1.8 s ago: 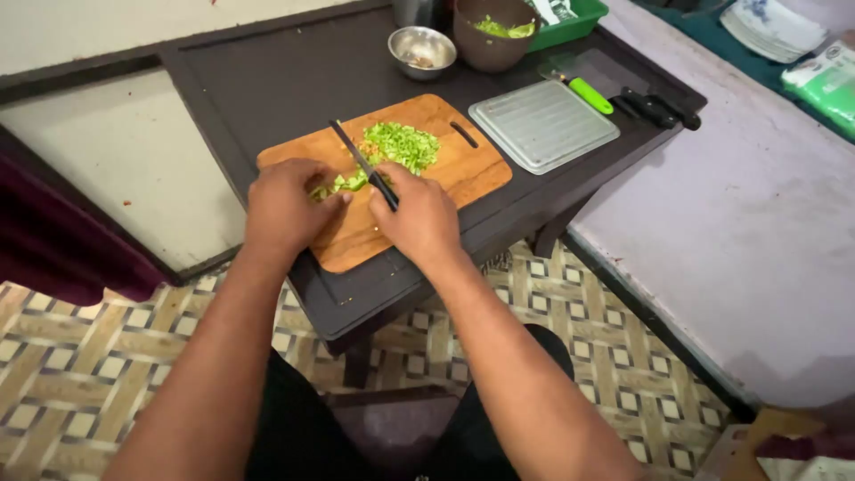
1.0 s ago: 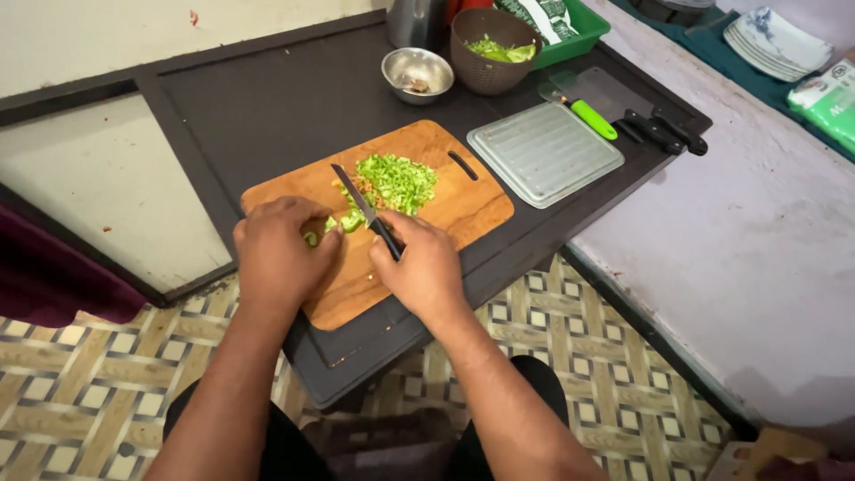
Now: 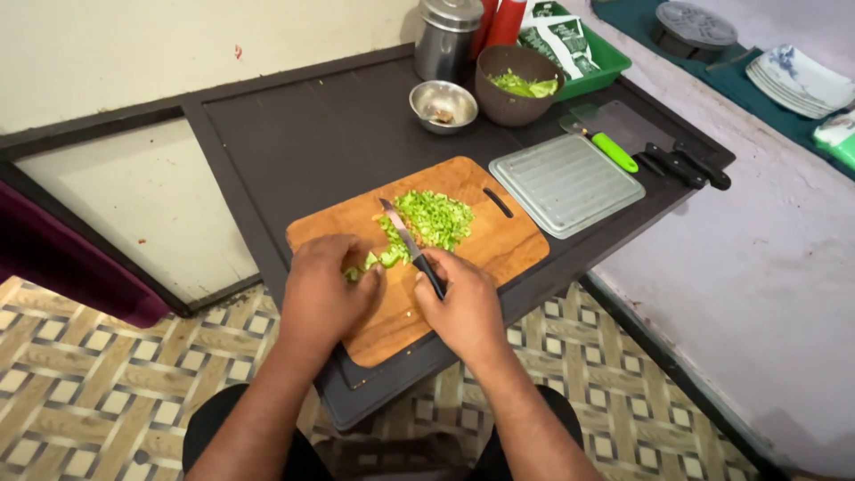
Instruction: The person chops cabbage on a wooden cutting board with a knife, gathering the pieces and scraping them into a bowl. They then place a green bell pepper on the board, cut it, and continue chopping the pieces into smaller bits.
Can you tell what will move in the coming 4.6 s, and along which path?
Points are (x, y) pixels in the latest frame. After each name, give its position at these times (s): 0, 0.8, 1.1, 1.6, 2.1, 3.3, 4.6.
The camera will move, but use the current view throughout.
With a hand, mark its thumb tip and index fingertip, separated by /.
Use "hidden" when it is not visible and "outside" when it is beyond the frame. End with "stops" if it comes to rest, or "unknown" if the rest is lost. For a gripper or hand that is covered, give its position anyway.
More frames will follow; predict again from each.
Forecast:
black-handled knife: (412, 247) (402, 284) (390, 269) (402, 267) (384, 260) (408, 281) (386, 233)
green bell pepper strips: (362, 266) (361, 268) (368, 262) (377, 252) hidden (377, 248) (337, 282)
left hand: (375, 272)/(362, 247) (372, 268)/(370, 257) (366, 256)/(373, 251) (362, 251)/(366, 249) (364, 249)/(367, 246) (365, 250)/(366, 247) (358, 290)/(337, 247)
right hand: (421, 276)/(427, 255) (409, 313)/(414, 283) (402, 295)/(404, 276) (412, 297)/(415, 277) (397, 290)/(399, 265) (420, 313)/(424, 295) (389, 259)/(393, 238)

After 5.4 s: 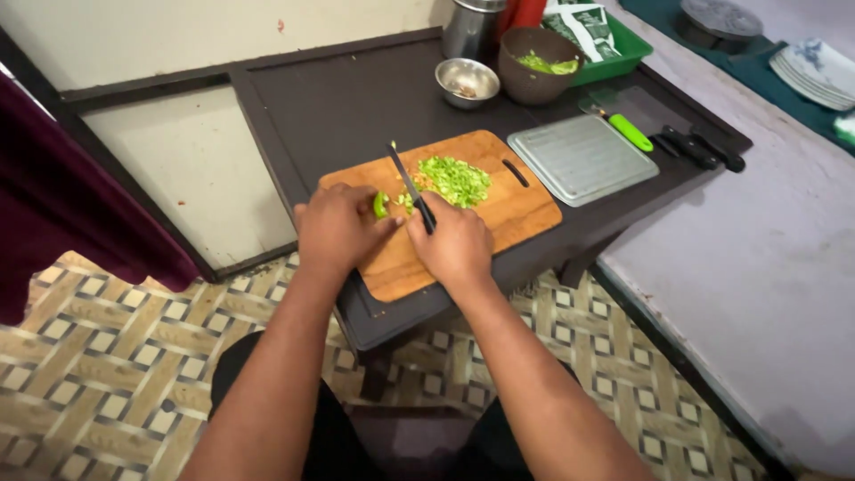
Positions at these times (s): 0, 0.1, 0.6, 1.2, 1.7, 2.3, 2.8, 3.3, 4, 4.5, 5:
black-handled knife: (412, 187) (411, 187) (413, 181) (415, 181) (415, 184) (414, 182) (416, 188) (419, 192) (414, 194) (414, 206) (410, 211)
green bell pepper strips: (381, 204) (381, 204) (379, 200) (379, 198) (378, 197) (376, 197) (378, 201) (380, 202) (392, 200) stops
left hand: (400, 224)/(374, 208) (400, 224)/(373, 209) (395, 219)/(365, 207) (397, 212)/(368, 194) (385, 205)/(364, 188) (399, 205)/(368, 204) (393, 211)/(369, 197) (391, 219)/(371, 186) (406, 220)/(376, 187) (405, 214)/(393, 193) (408, 213)/(389, 199)
right hand: (413, 212)/(422, 201) (412, 211)/(424, 201) (413, 212)/(422, 199) (415, 207)/(425, 205) (417, 208)/(423, 203) (415, 208)/(424, 205) (419, 214)/(426, 211) (419, 217)/(430, 208) (419, 219)/(427, 210) (421, 233)/(427, 217) (422, 243)/(429, 233)

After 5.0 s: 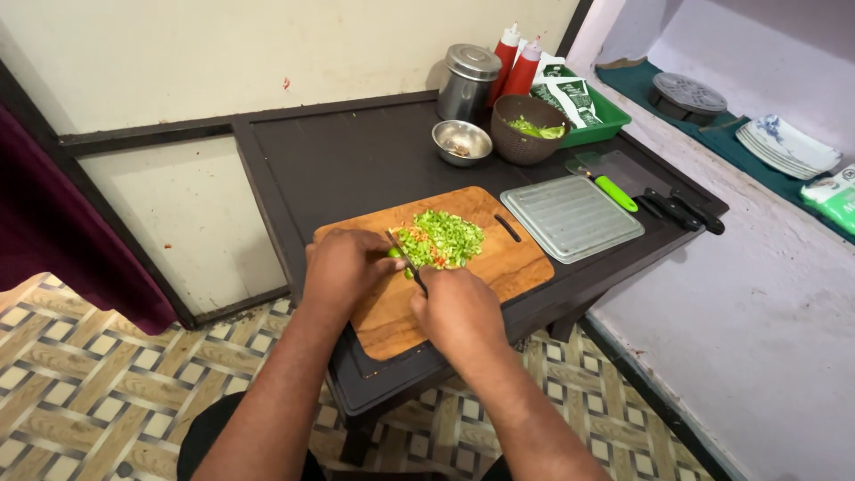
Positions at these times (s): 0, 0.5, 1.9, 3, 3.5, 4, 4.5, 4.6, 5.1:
black-handled knife: (407, 262) (396, 247) (427, 272) (412, 275) (404, 268) (401, 265) (406, 266) (404, 269) (386, 250)
left hand: (405, 264)/(387, 249) (396, 264)/(390, 246) (393, 268)/(376, 248) (399, 266)/(388, 248) (390, 262)/(381, 248) stops
right hand: (419, 295)/(425, 284) (412, 277)/(415, 274) (433, 298)/(442, 288) (416, 299)/(420, 290) (411, 293)/(413, 268) (410, 286)/(408, 270) (417, 293)/(419, 272) (412, 293)/(415, 274) (397, 279)/(400, 262)

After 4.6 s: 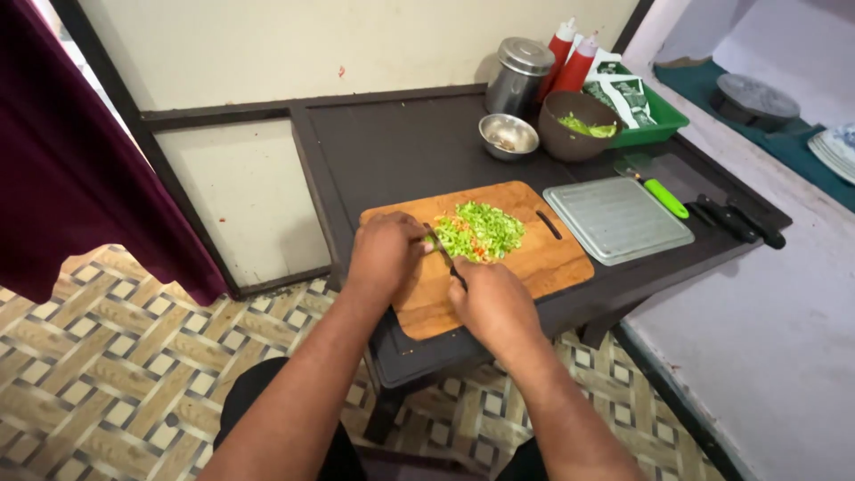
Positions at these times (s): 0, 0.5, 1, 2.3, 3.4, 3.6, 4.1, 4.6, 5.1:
black-handled knife: (446, 257) (429, 237) (465, 257) (444, 247) (452, 264) (457, 251) (435, 248) (453, 263) (436, 250)
left hand: (430, 247)/(425, 234) (428, 245)/(424, 232) (422, 231)/(422, 226) (424, 233)/(430, 232) (427, 239)/(423, 234) (425, 238)/(419, 225) (414, 234)/(422, 232) (422, 237)/(415, 230) (412, 226)/(412, 231)
right hand: (452, 281)/(457, 263) (439, 265)/(442, 250) (472, 287)/(475, 278) (452, 273)/(455, 255) (462, 298)/(467, 286) (464, 283)/(469, 262) (442, 271)/(446, 258) (458, 293)/(466, 276) (440, 273)/(445, 256)

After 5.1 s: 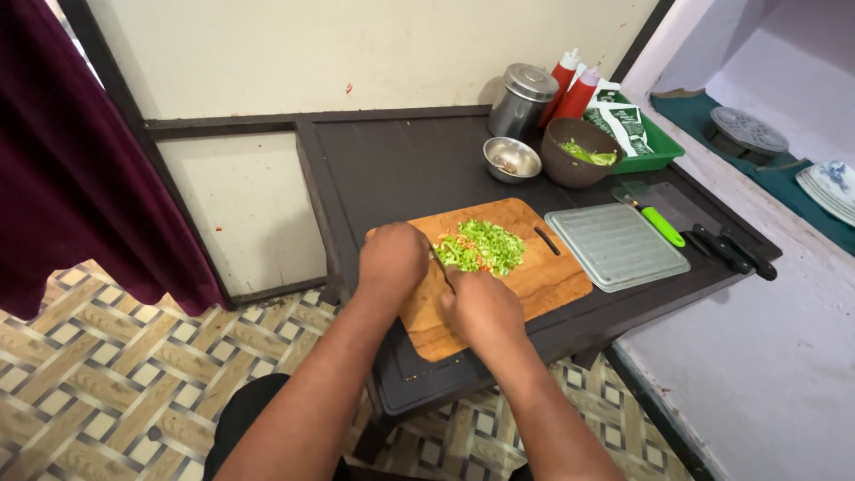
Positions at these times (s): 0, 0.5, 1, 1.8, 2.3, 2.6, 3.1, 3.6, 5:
black-handled knife: (442, 270) (460, 271) (440, 265) (441, 272) (453, 284) (441, 271) (446, 286) (436, 273) (434, 282)
right hand: (446, 293)/(450, 276) (464, 304)/(467, 279) (445, 293)/(449, 277) (445, 299)/(450, 283) (457, 317)/(464, 308) (444, 299)/(452, 287) (451, 324)/(460, 310) (441, 305)/(448, 288) (439, 324)/(447, 312)

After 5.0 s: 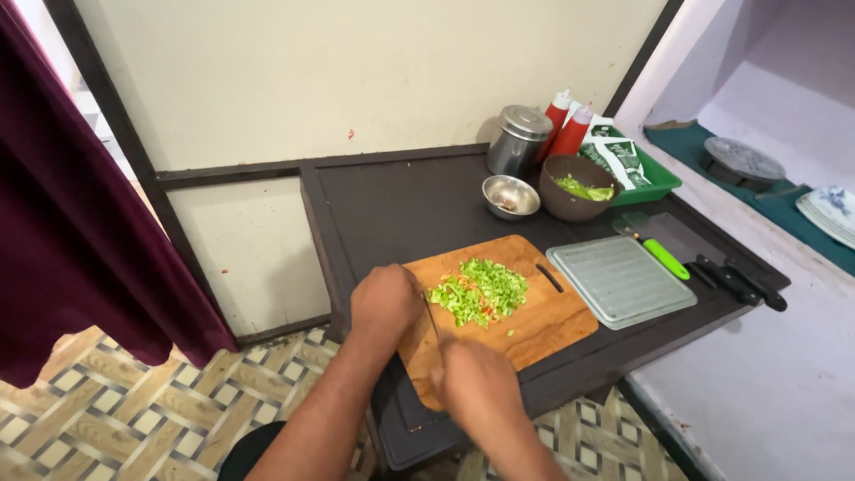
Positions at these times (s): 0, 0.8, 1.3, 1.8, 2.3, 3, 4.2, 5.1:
black-handled knife: (434, 325) (486, 312) (492, 313) (446, 324) (463, 316) (480, 312) (458, 329) (460, 340)
green bell pepper strips: hidden hidden hidden (429, 279) (426, 303) (430, 305) stops
left hand: (414, 285)/(408, 289) (442, 277)/(451, 274) (454, 280)/(450, 282) (425, 281)/(420, 272) (415, 293)/(406, 292) (430, 286)/(434, 283) (422, 293)/(422, 287) (420, 295)/(424, 291)
right hand: (441, 368)/(449, 354) (488, 347)/(497, 329) (494, 347)/(504, 324) (454, 352)/(454, 331) (473, 346)/(475, 324) (482, 341)/(486, 320) (464, 365)/(473, 348) (466, 371)/(471, 359)

